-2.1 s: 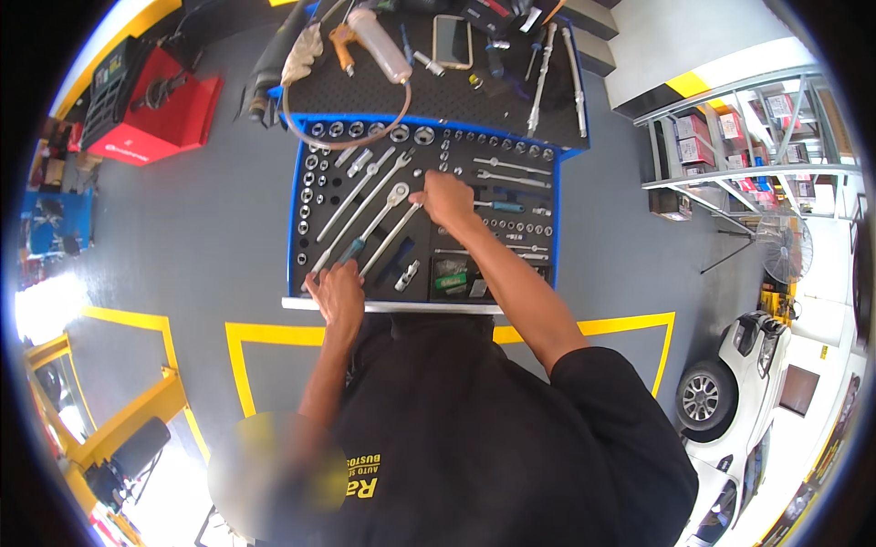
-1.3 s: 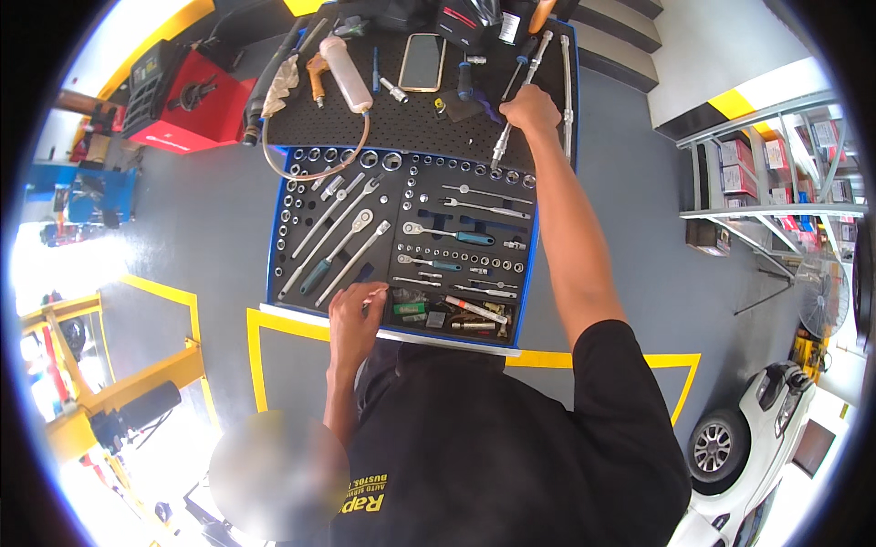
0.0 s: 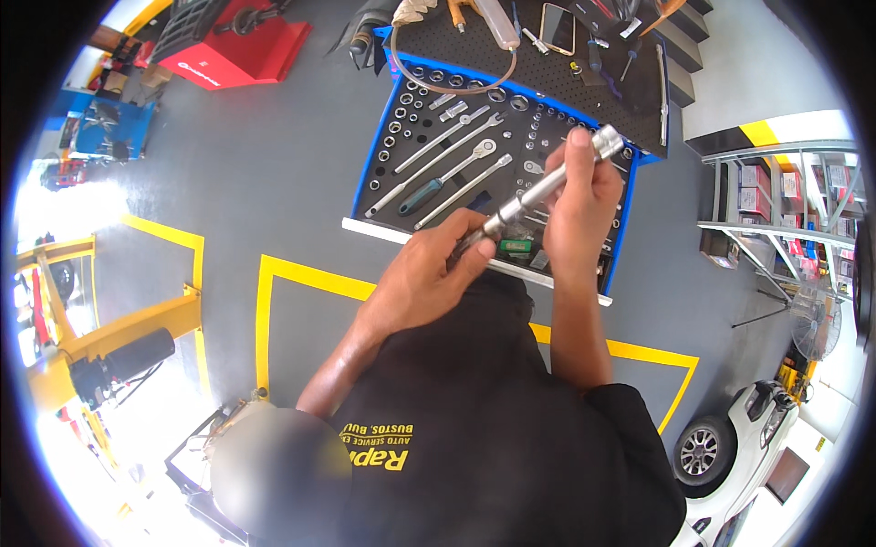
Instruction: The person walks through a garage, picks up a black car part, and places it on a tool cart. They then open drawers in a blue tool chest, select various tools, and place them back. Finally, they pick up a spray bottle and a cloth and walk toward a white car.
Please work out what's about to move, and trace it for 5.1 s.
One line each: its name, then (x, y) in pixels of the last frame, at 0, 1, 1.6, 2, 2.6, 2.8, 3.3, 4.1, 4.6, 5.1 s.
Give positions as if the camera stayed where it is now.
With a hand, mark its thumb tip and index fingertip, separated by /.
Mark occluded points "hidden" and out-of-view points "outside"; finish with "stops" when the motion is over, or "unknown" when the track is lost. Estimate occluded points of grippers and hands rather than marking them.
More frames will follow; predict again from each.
short chrome extension bar: (564, 171) (570, 166) (468, 213) stops
slim chrome extension bar: (469, 242) (417, 197) (370, 239) (375, 230) (367, 237) (377, 236) (415, 323) (313, 279) (330, 299) (339, 307)
small chrome socket: hidden hidden (347, 146) (361, 139) (348, 147) (370, 141) (494, 303) (255, 207) (257, 235) (252, 250)
chrome socket adapter: (502, 219) hidden (390, 303) (388, 302) (385, 305) (386, 303) (350, 337) (369, 339) (389, 347) (404, 345)
left hand: (499, 244)/(488, 234) (427, 246)/(440, 189) (337, 158)/(373, 150) (356, 164)/(392, 155) (346, 173)/(381, 167) (367, 170)/(397, 187) (493, 324)/(473, 316) (270, 225)/(297, 215) (282, 249)/(311, 234) (282, 261)/(308, 238)
right hand: (578, 137)/(553, 162) (719, 203)/(674, 208) (479, 194)/(493, 197) (480, 200)/(496, 197) (488, 197)/(502, 196) (473, 178)/(487, 179) (651, 276)/(647, 275) (439, 125)/(434, 124) (451, 109)/(450, 100) (428, 104)/(442, 103)

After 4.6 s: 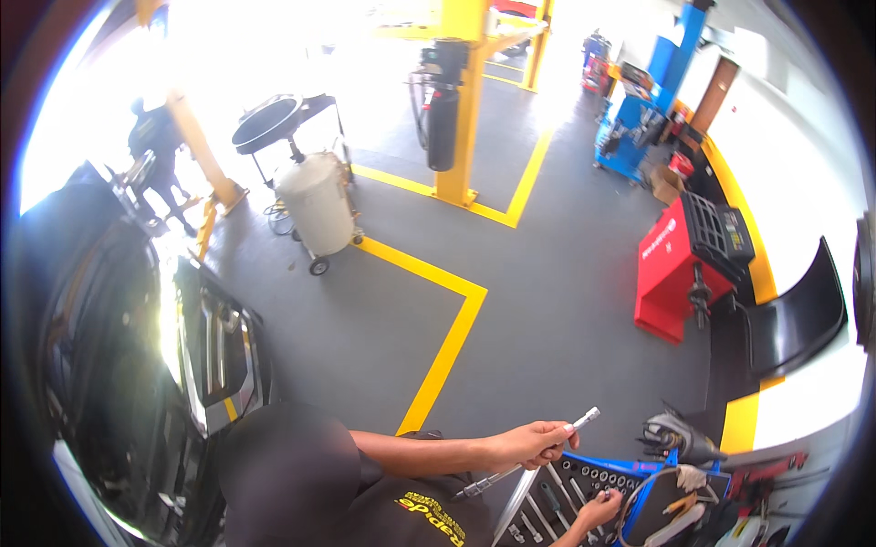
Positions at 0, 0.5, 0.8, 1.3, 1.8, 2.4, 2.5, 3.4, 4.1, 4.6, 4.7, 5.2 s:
slim chrome extension bar: (527, 458) (522, 470) (518, 468) (523, 470) outside outside outside outside hidden outside stops
small chrome socket: (591, 413) (586, 411) (582, 407) (600, 427) outside outside outside hidden hidden hidden hidden hidden
chrome socket adapter: (472, 488) (472, 500) (471, 502) (465, 499) (506, 529) outside outside outside outside outside outside outside
left hand: (572, 425)/(575, 448) (565, 426)/(574, 446) (562, 423)/(573, 443) (576, 445)/(580, 466) outside (625, 541)/outside (622, 530)/(605, 545) outside outside outside outside (547, 545)/outside
right hand: (603, 497)/(611, 496) (616, 489)/(613, 496) (619, 489)/(617, 497) (619, 494)/(620, 497) outside outside outside outside unknown

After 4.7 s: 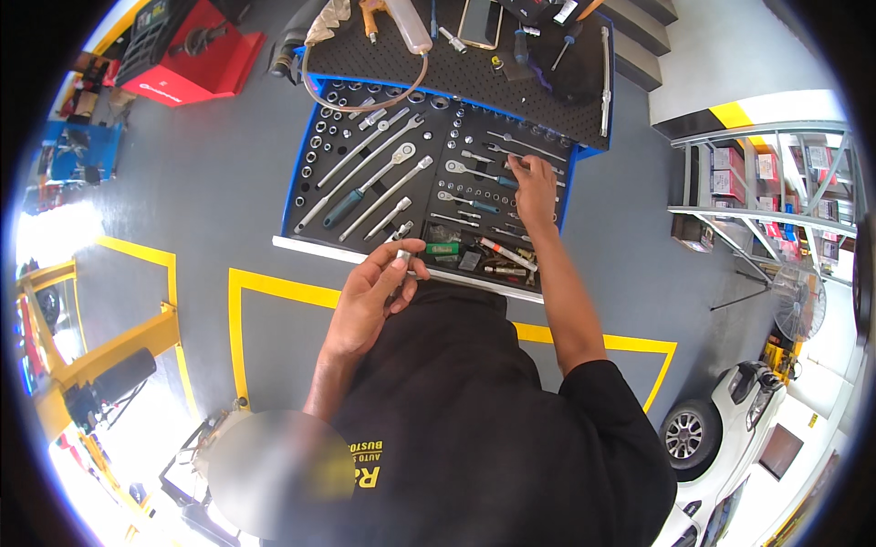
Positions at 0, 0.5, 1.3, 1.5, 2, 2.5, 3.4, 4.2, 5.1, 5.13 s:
chrome socket adapter: (402, 257) (400, 262) (402, 261) (406, 265) (414, 321) (416, 285) (420, 236) (423, 222) (398, 217) (398, 217)
medium teal-handled ratchet: (483, 175) (481, 172) (404, 260) (394, 274) (390, 324) (442, 321) (500, 250) (454, 241) (486, 177) (486, 173)
left hand: (402, 257)/(420, 240) (375, 237)/(420, 246) (418, 272)/(418, 249) (420, 282)/(411, 258) (424, 339)/(415, 315) (422, 339)/(411, 325) (422, 253)/(420, 235) (412, 221)/(417, 210) (367, 186)/(373, 170) (376, 196)/(382, 180)
right hand: (525, 184)/(513, 157) (490, 181)/(494, 173) (452, 210)/(448, 267) (432, 238)/(441, 291) (422, 310)/(454, 341) (415, 326)/(444, 333) (525, 260)/(509, 275) (488, 215)/(462, 236) (496, 193)/(483, 172) (494, 189)/(480, 168)

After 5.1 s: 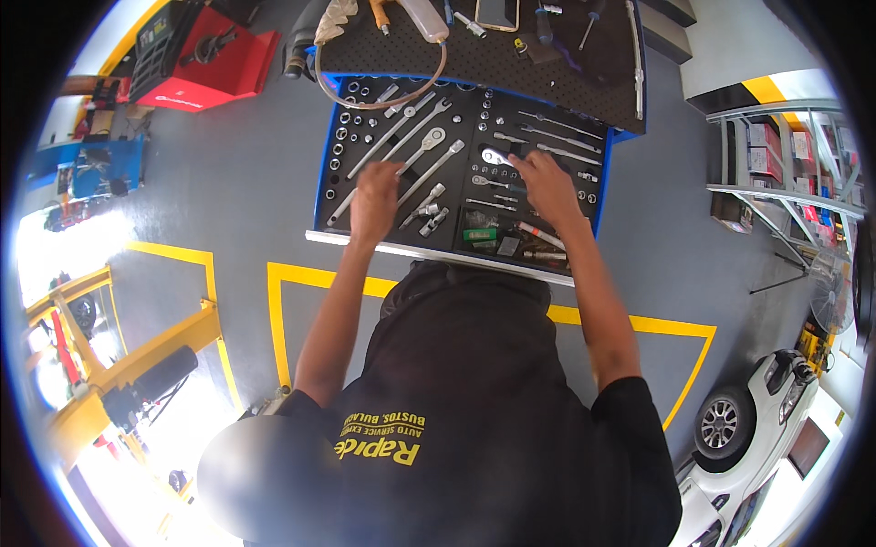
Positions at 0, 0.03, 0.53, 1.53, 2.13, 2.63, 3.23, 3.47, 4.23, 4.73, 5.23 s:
chrome socket adapter: (430, 210) (429, 210) (419, 207) (302, 246) hidden hidden hidden hidden hidden hidden hidden
large chrome socket: (552, 10) (552, 10) (552, 10) (552, 10) (538, 15) (342, 172) (341, 176) hidden hidden hidden hidden
chrome deep socket: (469, 25) (469, 25) (469, 25) (469, 25) (469, 25) (469, 25) (469, 25) (469, 25) (424, 57) (536, 158) (475, 190)
blue drawer of ratchets and sockets: (458, 171) (458, 171) (458, 171) (458, 171) (452, 176) (445, 169) (459, 168) (452, 168) (443, 159) hidden hidden
left hand: (395, 180)/(400, 163) (405, 189)/(410, 172) (424, 211)/(419, 196) (308, 233)/(314, 236) (321, 241)/(326, 242) (326, 230)/(337, 234) (333, 231)/(341, 235) (323, 232)/(332, 238) (369, 182)/(376, 182) (414, 137)/(421, 138) (408, 136)/(418, 144)
right hand: (529, 177)/(514, 156) (527, 173)/(510, 153) (518, 169)/(504, 153) (536, 155)/(546, 153) (553, 21)/(547, 15) (353, 177)/(351, 163) (340, 171)/(348, 170) (376, 100)/(381, 96) (432, 71)/(436, 62) (525, 173)/(536, 167) (468, 199)/(475, 201)

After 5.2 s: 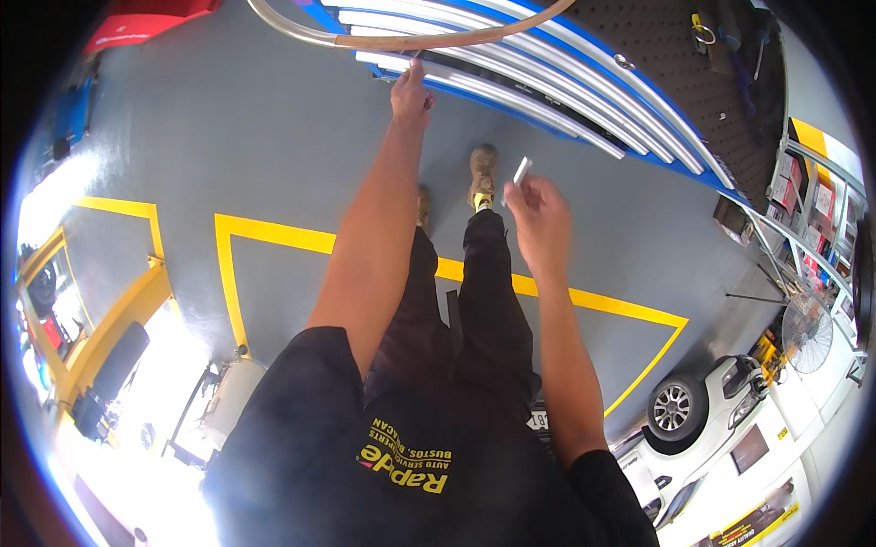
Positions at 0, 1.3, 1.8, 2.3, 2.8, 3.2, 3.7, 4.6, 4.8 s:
chrome deep socket: (521, 172) (476, 182) hidden hidden hidden hidden hidden hidden hidden
thin black and blue screwdriver: (762, 46) (762, 46) (762, 46) (762, 46) (762, 46) (762, 60) (683, 242) (599, 225) (581, 255)
thick black and blue screwdriver: hidden hidden hidden hidden hidden hidden (804, 92) (469, 295) (471, 276)
blue drawer of deep sockets and bits: (490, 96) (494, 136) (494, 136) (494, 136) (494, 136) hidden hidden hidden hidden
blue drawer of pliers: hidden hidden hidden hidden hidden hidden hidden (513, 115) (505, 139)
left hand: (413, 60)/(426, 74) (469, 172)/(471, 172) (478, 175)/(476, 172) (468, 179)/(459, 178) (378, 174)/(382, 176) (746, 70)/(720, 62) (728, 88)/(693, 56) (439, 281)/(419, 258) (443, 266)/(427, 249)
right hand: (509, 186)/(516, 189) (474, 190)/(479, 177) (496, 188)/(494, 177) (507, 178)/(505, 173) (792, 107)/(796, 88) (782, 67)/(773, 46) (684, 232)/(673, 222) (587, 228)/(584, 221) (574, 255)/(565, 251)

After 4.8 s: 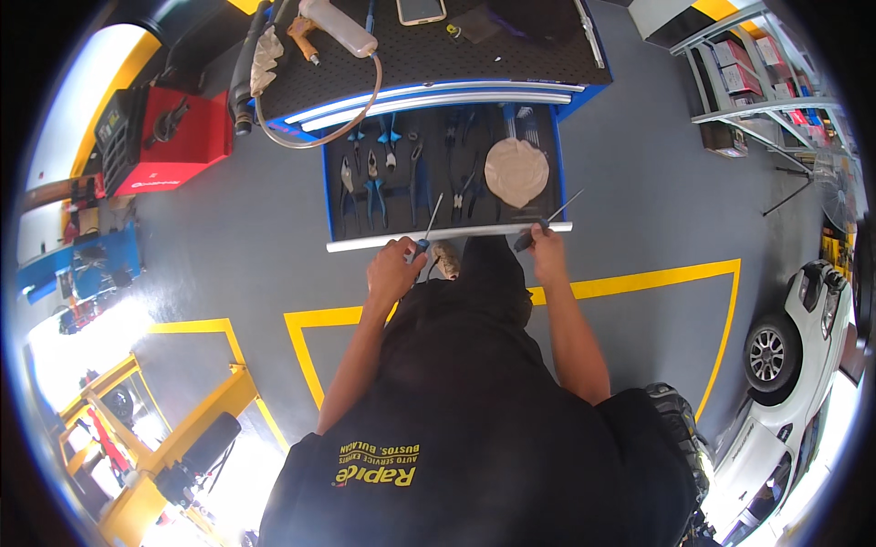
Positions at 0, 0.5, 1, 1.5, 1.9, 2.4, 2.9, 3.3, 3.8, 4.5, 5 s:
thin black and blue screwdriver: (545, 223) (548, 209) (513, 136) (526, 144) (544, 224) (497, 219) (532, 172) (514, 160) (507, 158) (506, 167) (507, 168)
thick black and blue screwdriver: (423, 242) (417, 234) (397, 249) (402, 249) (411, 252) (411, 252) (404, 256) (415, 251) (424, 253) (488, 224) (499, 223)
blue drawer of hammers and screwdrivers: hidden hidden (443, 140) (439, 138) (444, 169) (445, 197) stops
left hand: (424, 256)/(412, 251) (419, 250)/(406, 248) (400, 260)/(390, 262) (405, 261)/(395, 263) (413, 264)/(403, 264) (413, 265)/(402, 262) (408, 270)/(398, 266) (416, 265)/(406, 261) (428, 264)/(418, 262) (492, 235)/(480, 234) (503, 233)/(491, 235)
right hand: (535, 224)/(529, 226) (544, 209)/(536, 208) (522, 130)/(514, 124) (517, 138)/(511, 131) (534, 221)/(533, 230) (495, 233)/(505, 228) (543, 170)/(552, 164) (509, 134)/(528, 139) (499, 142)/(511, 138) (501, 149)/(519, 142) (502, 158)/(522, 157)

